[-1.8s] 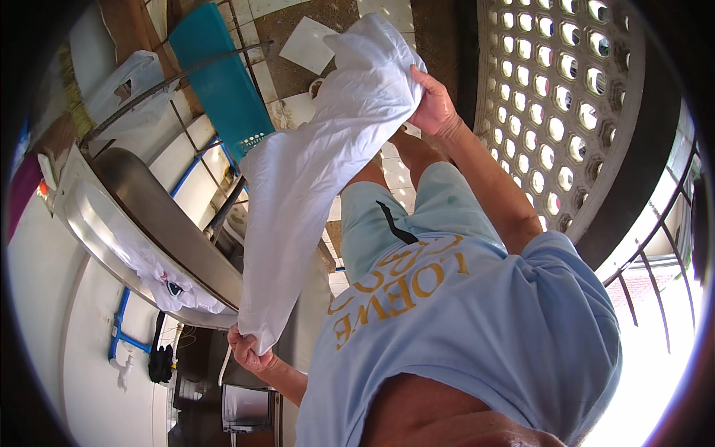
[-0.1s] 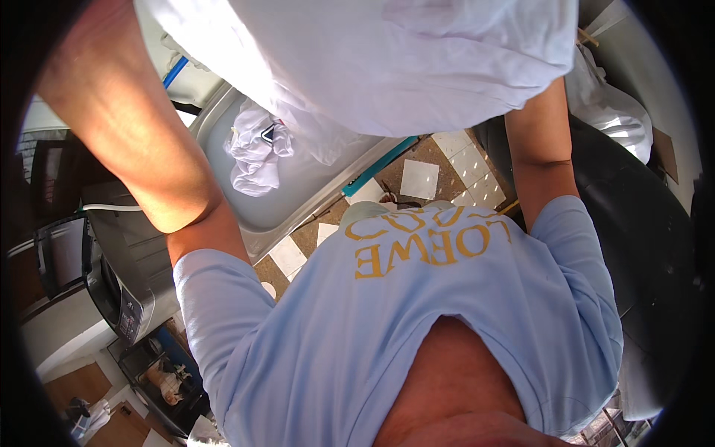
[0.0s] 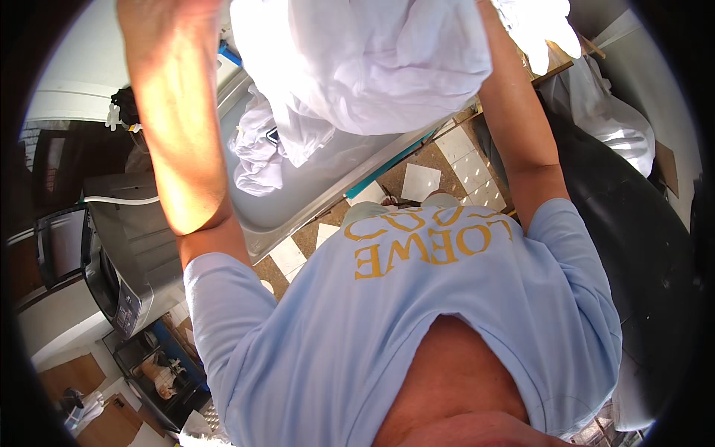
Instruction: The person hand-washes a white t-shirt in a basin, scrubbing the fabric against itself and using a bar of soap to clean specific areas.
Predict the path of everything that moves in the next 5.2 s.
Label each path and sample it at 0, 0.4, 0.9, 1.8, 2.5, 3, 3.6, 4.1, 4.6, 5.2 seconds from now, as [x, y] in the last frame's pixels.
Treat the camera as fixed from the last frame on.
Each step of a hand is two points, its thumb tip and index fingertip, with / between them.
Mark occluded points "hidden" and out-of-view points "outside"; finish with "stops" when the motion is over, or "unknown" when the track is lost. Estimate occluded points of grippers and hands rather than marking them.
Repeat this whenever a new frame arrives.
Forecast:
white t-shirt: [357, 65] [332, 90] [336, 111] [341, 99] [334, 97] [329, 107] [336, 109] [337, 109] [350, 111] [336, 93]
white bar of soap: hidden [422, 26] [422, 26] [415, 26] [349, 33] [345, 57] [291, 76] [289, 87] [289, 85] [355, 24]
right hand: outside [350, 60]/[339, 33] [337, 93]/[322, 82] [431, 35]/[413, 15] [345, 30]/[334, 29] [339, 44]/[330, 50] [289, 83]/[287, 80] [293, 102]/[286, 89] [295, 95]/[289, 83] [357, 37]/[346, 29]

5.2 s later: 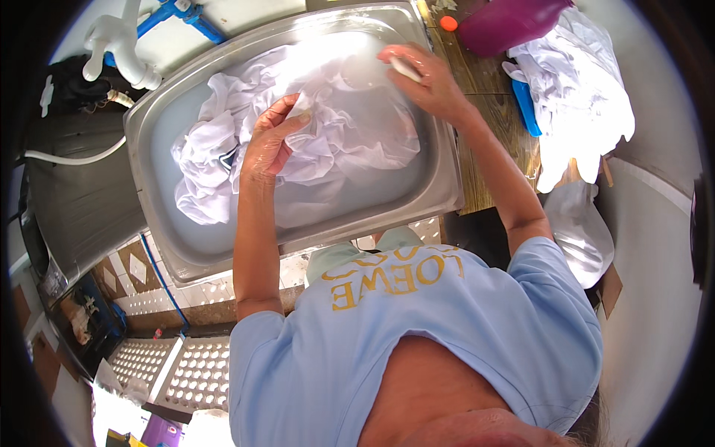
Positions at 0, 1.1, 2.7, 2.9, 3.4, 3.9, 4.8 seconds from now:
white t-shirt: [330, 129] [306, 134] [307, 144] [346, 149] [309, 135] [326, 149] [338, 146]
white bar of soap: [406, 69] [465, 80] stops
left hand: [306, 115]/[309, 98] [267, 82]/[271, 84] [333, 54]/[325, 59] [379, 71]/[368, 76] [319, 39]/[319, 47] [388, 52]/[370, 62] [375, 48]/[368, 55]
right hand: [394, 72]/[386, 53] [335, 58]/[335, 65] [339, 55]/[314, 58] [366, 49]/[348, 54] [360, 48]/[341, 63] [364, 53]/[346, 63] [372, 44]/[353, 51]

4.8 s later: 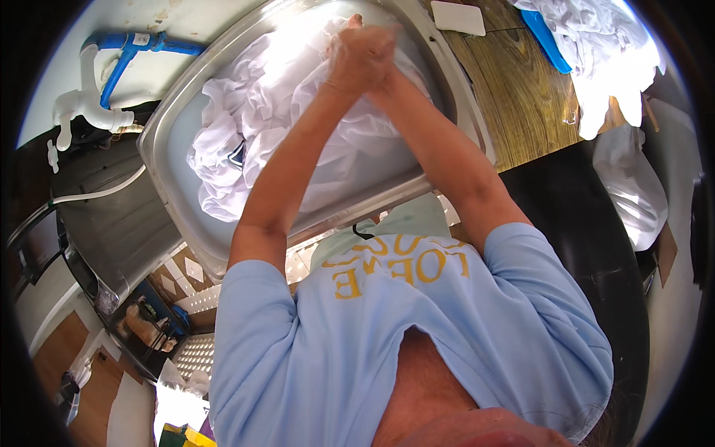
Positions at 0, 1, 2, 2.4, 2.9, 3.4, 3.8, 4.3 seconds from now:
white t-shirt: [341, 123] [313, 112] [316, 102] [313, 103] [261, 137] [179, 194] [271, 115] [285, 121]
left hand: [342, 15]/[341, 25] [296, 50]/[296, 36] [289, 42]/[293, 32] [271, 59]/[279, 43] [181, 152]/[178, 132] [101, 238]/[91, 225] [215, 156]/[204, 145] [322, 43]/[330, 34]
right hand: [338, 13]/[321, 26] [319, 40]/[302, 40] [323, 21]/[309, 27] [327, 39]/[300, 30] [266, 78]/[263, 81] [108, 167]/[115, 171] [322, 30]/[324, 23] [318, 5]/[319, 15]

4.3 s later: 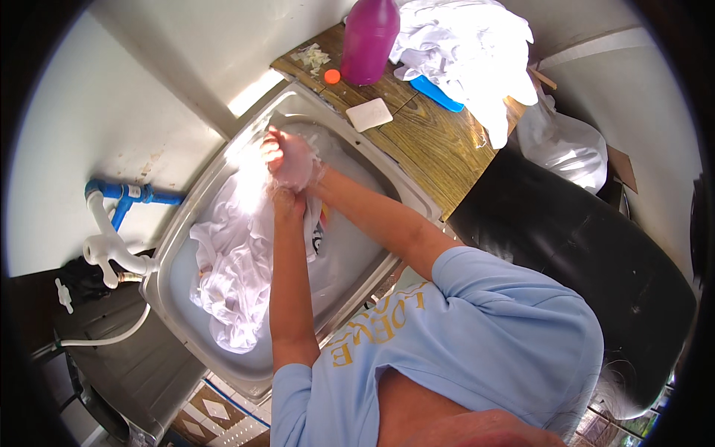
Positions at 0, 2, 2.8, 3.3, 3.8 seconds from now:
white t-shirt with large Dickies logo: hidden [604, 206] [520, 373] [511, 380] [496, 393]
white plastic faucet with handle: [108, 250] [108, 250] [130, 212] [146, 297] [146, 297]
left hand: [285, 165]/[288, 155] [270, 221]/[262, 207] [131, 135]/[100, 159] [486, 389]/[493, 358] [489, 365]/[491, 353]
right hand: [273, 131]/[276, 140] [675, 247]/[675, 225] [609, 361]/[613, 340] [598, 373]/[601, 353] [578, 379]/[577, 371]

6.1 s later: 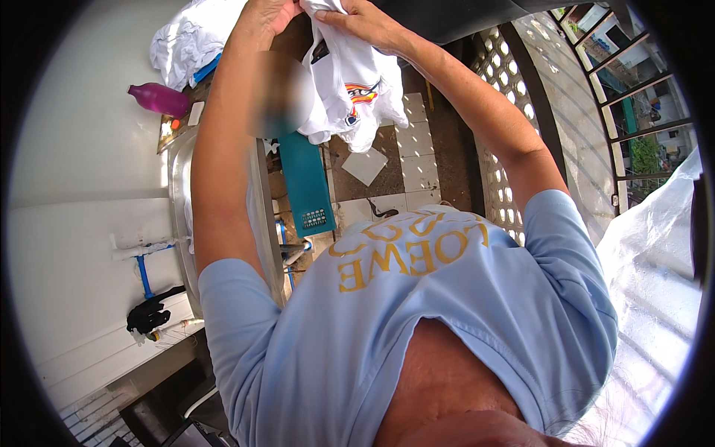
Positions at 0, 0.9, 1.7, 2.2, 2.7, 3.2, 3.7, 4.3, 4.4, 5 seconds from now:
white t-shirt with large Dickies logo: [352, 84] [341, 77] [372, 101] [378, 103] [357, 83] [424, 108] [460, 114] [425, 107] [393, 106] [360, 67]
left hand: outside [248, 54]/[256, 41] [276, 67]/[281, 57] [246, 49]/[252, 37] unknown
right hand: [316, 15]/[315, 11] outside outside outside outside outside [453, 7]/[445, 19] [461, 9]/[445, 15] [452, 5]/[430, 7] outside

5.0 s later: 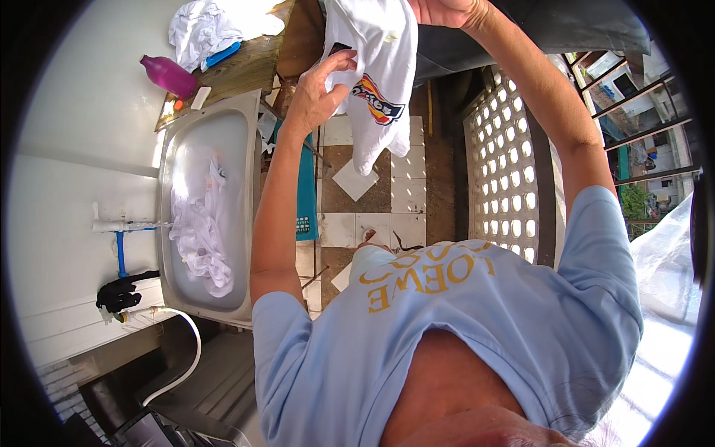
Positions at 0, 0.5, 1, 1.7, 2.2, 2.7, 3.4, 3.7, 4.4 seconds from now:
white t-shirt with large Dickies logo: [378, 78] [346, 78] [344, 74] [360, 89] [370, 89] [367, 90] [273, 84] [173, 137] [227, 179]
left hand: [341, 85]/[352, 56] [304, 44]/[332, 43] [309, 50]/[336, 49] [329, 65]/[340, 55] [335, 70]/[346, 60] [320, 63]/[336, 52] unknown
right hand: outside outside [339, 1]/[315, 9] [358, 47]/[334, 40] [368, 50]/[342, 43] [396, 110]/[382, 99] [290, 80]/[275, 101] [195, 99]/[187, 100] [213, 163]/[192, 160]

